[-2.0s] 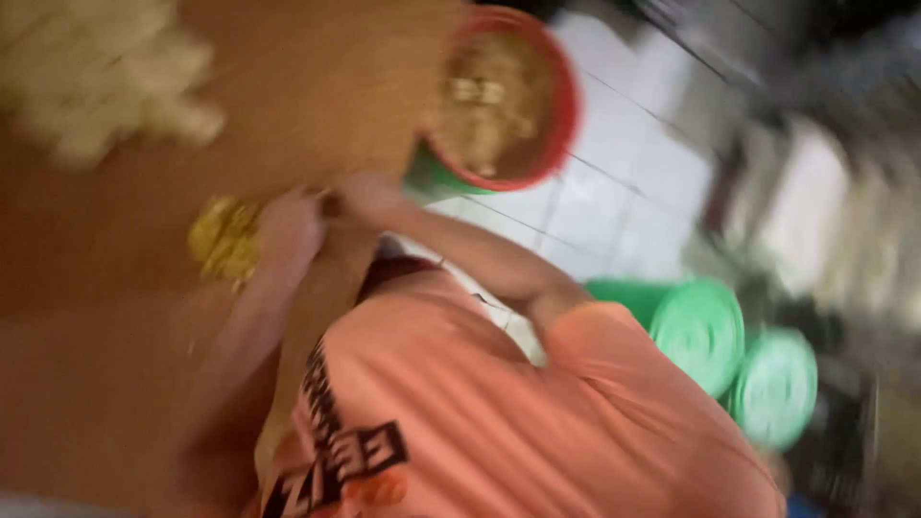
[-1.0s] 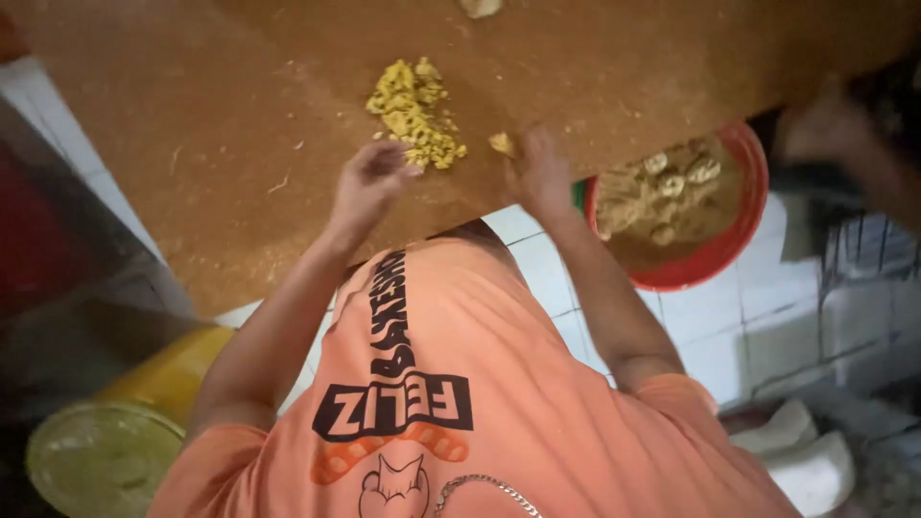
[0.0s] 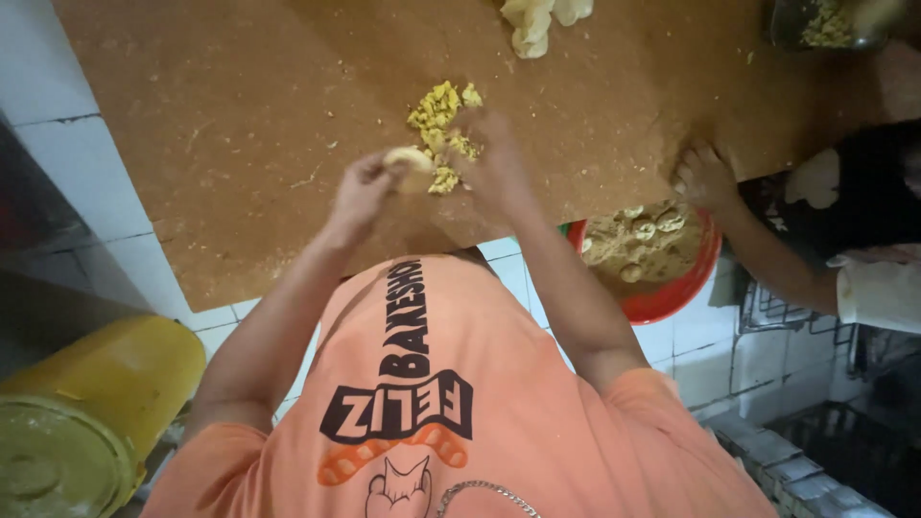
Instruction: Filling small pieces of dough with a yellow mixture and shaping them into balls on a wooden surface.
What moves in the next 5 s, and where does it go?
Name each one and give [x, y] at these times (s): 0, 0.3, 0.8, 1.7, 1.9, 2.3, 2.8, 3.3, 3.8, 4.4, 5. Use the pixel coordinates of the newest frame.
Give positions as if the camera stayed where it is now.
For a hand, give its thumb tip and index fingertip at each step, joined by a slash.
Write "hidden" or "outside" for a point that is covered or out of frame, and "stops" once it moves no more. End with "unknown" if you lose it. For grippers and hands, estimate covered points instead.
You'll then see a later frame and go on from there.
small pale dough piece: [409, 161] [340, 140] [423, 136] [437, 118] [444, 109] [446, 110] [450, 132] [480, 142] [525, 142] [521, 153] [519, 158]
small pale dough piece: hidden hidden hidden hidden hidden hidden hidden hidden hidden [542, 34] [469, 106]
pile of crumbly yellow filling: [443, 127] [434, 141] [452, 155] stops
left hand: [403, 170]/[413, 156] [337, 138]/[341, 126] [410, 129]/[414, 127] [433, 127]/[435, 102] [433, 115]/[439, 89] [426, 111]/[440, 102] [443, 146]/[445, 129] [462, 170]/[464, 160] [485, 132]/[478, 111] [540, 35]/[552, 21] [478, 114]/[489, 109]
right hand: [438, 148]/[447, 135] [400, 123]/[415, 92] [441, 126]/[446, 111] [455, 128]/[449, 78] [446, 113]/[451, 98] [465, 112]/[458, 103] [453, 164]/[458, 127] [483, 153]/[494, 141] [531, 142]/[537, 146] [529, 149]/[529, 153] [520, 166]/[537, 154]

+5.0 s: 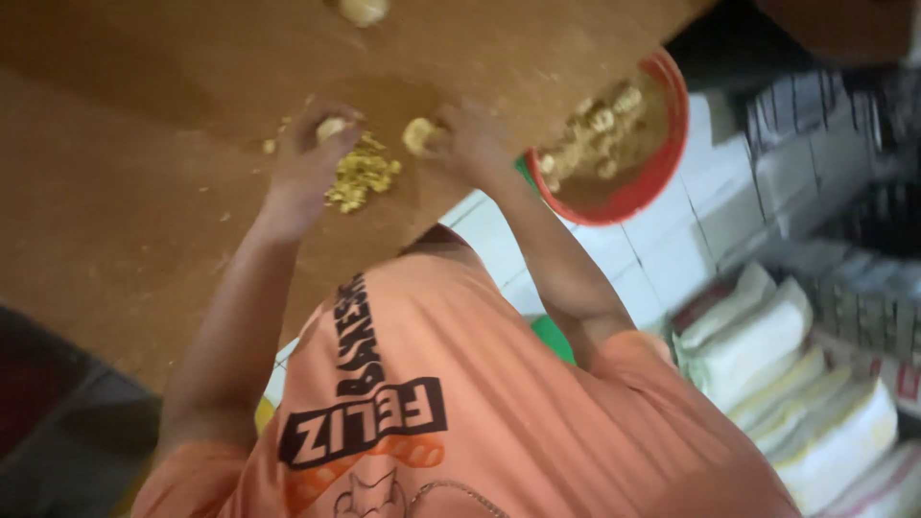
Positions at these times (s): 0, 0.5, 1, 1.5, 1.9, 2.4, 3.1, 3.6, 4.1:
small pale dough piece: [331, 129] [417, 199] [408, 198] [399, 197] [255, 227] [327, 166] [318, 156] [312, 145] [364, 159]
pile of crumbly yellow filling: [361, 171] [361, 171] [361, 171] [361, 171] [316, 160] [342, 185] [357, 167] stops
left hand: [346, 131]/[353, 121] [422, 199]/[407, 194] [359, 230]/[325, 212] [375, 249]/[357, 198] [250, 232]/[242, 217] [314, 162]/[321, 155] [316, 160]/[307, 133] [303, 161]/[304, 133] [355, 181]/[350, 166]
right hand: [427, 146]/[438, 125] [429, 207]/[432, 190] [401, 119]/[427, 75] [411, 210]/[413, 182] [341, 191]/[313, 170] [331, 172]/[315, 146] [329, 153]/[325, 129] [324, 175]/[313, 115] [380, 169]/[386, 163]

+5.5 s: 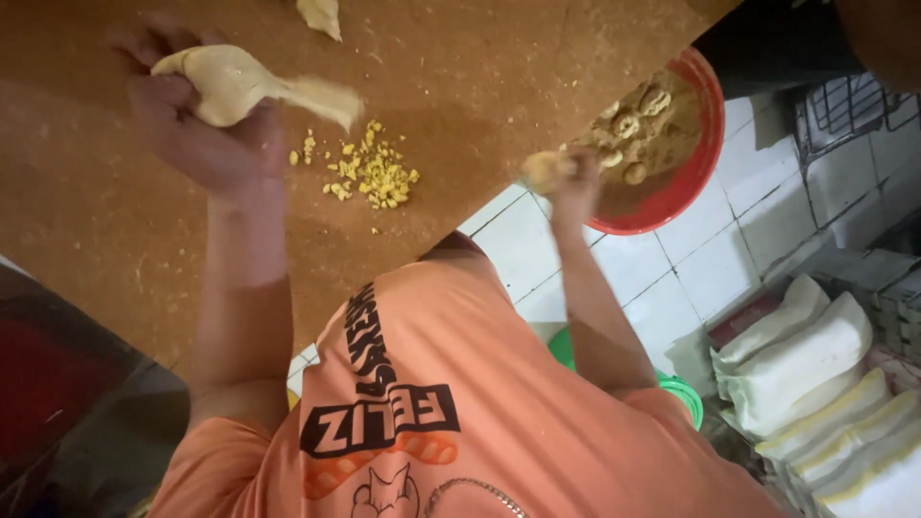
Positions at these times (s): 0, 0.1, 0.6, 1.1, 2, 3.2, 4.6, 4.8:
small pale dough piece: [545, 170] [625, 156] hidden hidden hidden hidden hidden hidden
small pale dough piece: hidden hidden hidden [494, 144] [455, 165] [339, 206] [328, 173] [340, 178]
pale dough lump: [230, 82] [237, 104] [230, 167] [260, 135] [302, 89] [302, 89] hidden hidden
pile of crumbly yellow filling: [371, 168] [371, 168] [371, 168] [371, 168] [385, 171] [360, 157] [360, 147] [360, 147]
left hand: [180, 77]/[146, 65] [192, 91]/[183, 80] [187, 172]/[192, 174] [153, 129]/[155, 120] [416, 209]/[357, 148] [315, 201]/[318, 194] [337, 173]/[327, 152] [341, 174]/[336, 152]
right hand: [557, 166]/[566, 155] [600, 176]/[622, 161] [282, 196]/[263, 155] [485, 140]/[480, 119] [423, 109]/[458, 65] [376, 182]/[366, 171] [347, 174]/[333, 166] [351, 170]/[351, 153]

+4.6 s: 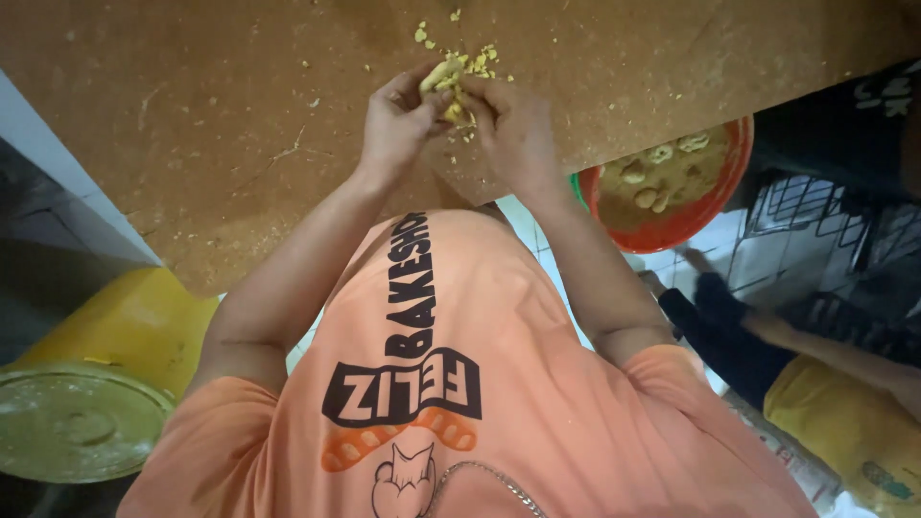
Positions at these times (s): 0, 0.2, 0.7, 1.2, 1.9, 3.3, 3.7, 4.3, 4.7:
small pale dough piece: [445, 89] [456, 100] [486, 99] [476, 100] [515, 110] [547, 112] [550, 116] [546, 122] [687, 178]
pile of crumbly yellow filling: [473, 66] [473, 66] [473, 66] [473, 66] [473, 66] [473, 66] [473, 66] [490, 114] [493, 91]
left hand: [451, 93]/[445, 64] [460, 96]/[459, 69] [466, 102]/[481, 76] [457, 112]/[473, 66] [493, 131]/[505, 102] outside outside [547, 74]/[557, 64] outside
right hand: [472, 100]/[459, 84] [476, 98]/[483, 79] [503, 106]/[507, 83] [491, 102]/[493, 85] [512, 136]/[519, 129] [549, 126]/[547, 110] [567, 122]/[580, 110] [555, 124]/[570, 117] [688, 192]/[689, 190]

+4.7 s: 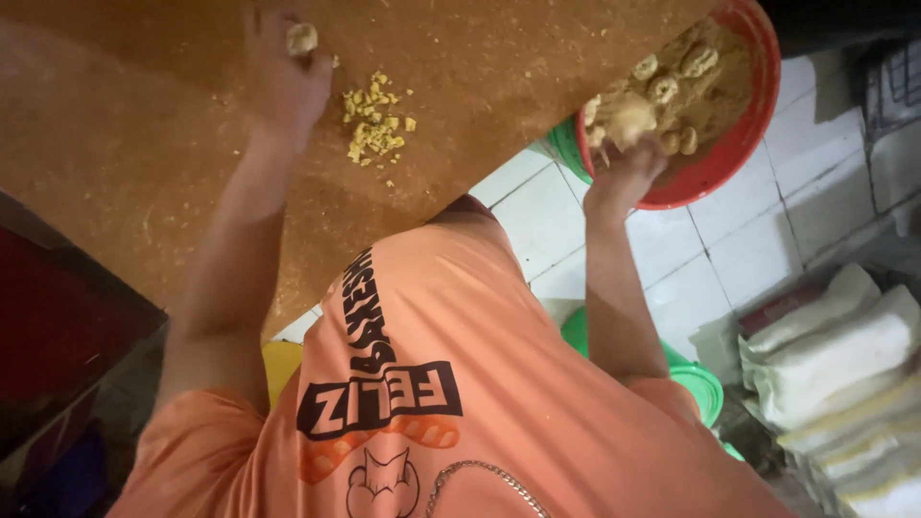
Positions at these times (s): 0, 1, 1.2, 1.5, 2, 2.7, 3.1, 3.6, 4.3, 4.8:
pale dough lump: [301, 39] [480, 93] [480, 93] [480, 93] [452, 140] [427, 158] [413, 169] [288, 210] [358, 164] [349, 170]
pile of crumbly yellow filling: [374, 122] [355, 145] [344, 163] [378, 165] [350, 158] [350, 158] [350, 158] [351, 163] [351, 151] [351, 142]
left hand: [317, 57]/[311, 36] [294, 158]/[254, 130] [252, 157]/[197, 127] [401, 194]/[362, 137] [350, 172]/[306, 123] [341, 185]/[322, 160] [388, 213]/[371, 153] [289, 212]/[286, 194] [345, 159]/[354, 151] [350, 171]/[340, 149]
right hand: [634, 135]/[642, 131] [352, 92]/[347, 44] [334, 144]/[320, 109] [405, 133]/[408, 107] [444, 145]/[451, 126] [385, 86]/[414, 19] [410, 181]/[422, 162] [367, 188]/[347, 138] [362, 172]/[348, 157] [354, 179]/[349, 164]

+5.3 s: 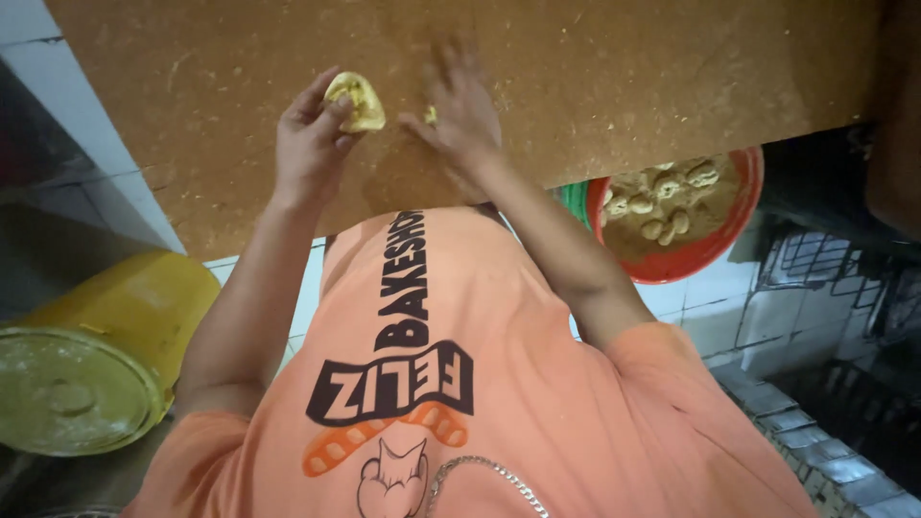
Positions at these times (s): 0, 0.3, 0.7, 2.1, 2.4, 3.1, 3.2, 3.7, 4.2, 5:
pale dough lump: [354, 102] [364, 102] [382, 134] [418, 125] [372, 100] [326, 98] [334, 99] [362, 110] [404, 115] [343, 102]
pile of crumbly yellow filling: [430, 115] [436, 116] [445, 118] hidden [456, 127] [438, 117] [431, 102] hidden hidden hidden
left hand: [350, 100]/[338, 73] [357, 97]/[349, 71] [379, 130]/[367, 105] [418, 120]/[421, 100] [369, 95]/[370, 73] [317, 92]/[313, 69] [324, 93]/[319, 70] [360, 108]/[355, 83] [411, 121]/[405, 89] [339, 96]/[337, 75]
right hand: [402, 119]/[432, 63] [423, 134]/[412, 115] [440, 135]/[453, 94] [422, 124]/[421, 121] [483, 74]/[523, 23] [432, 131]/[445, 100] [425, 109]/[433, 88] [430, 119]/[431, 121] [427, 132]/[409, 123] [444, 140]/[429, 132]

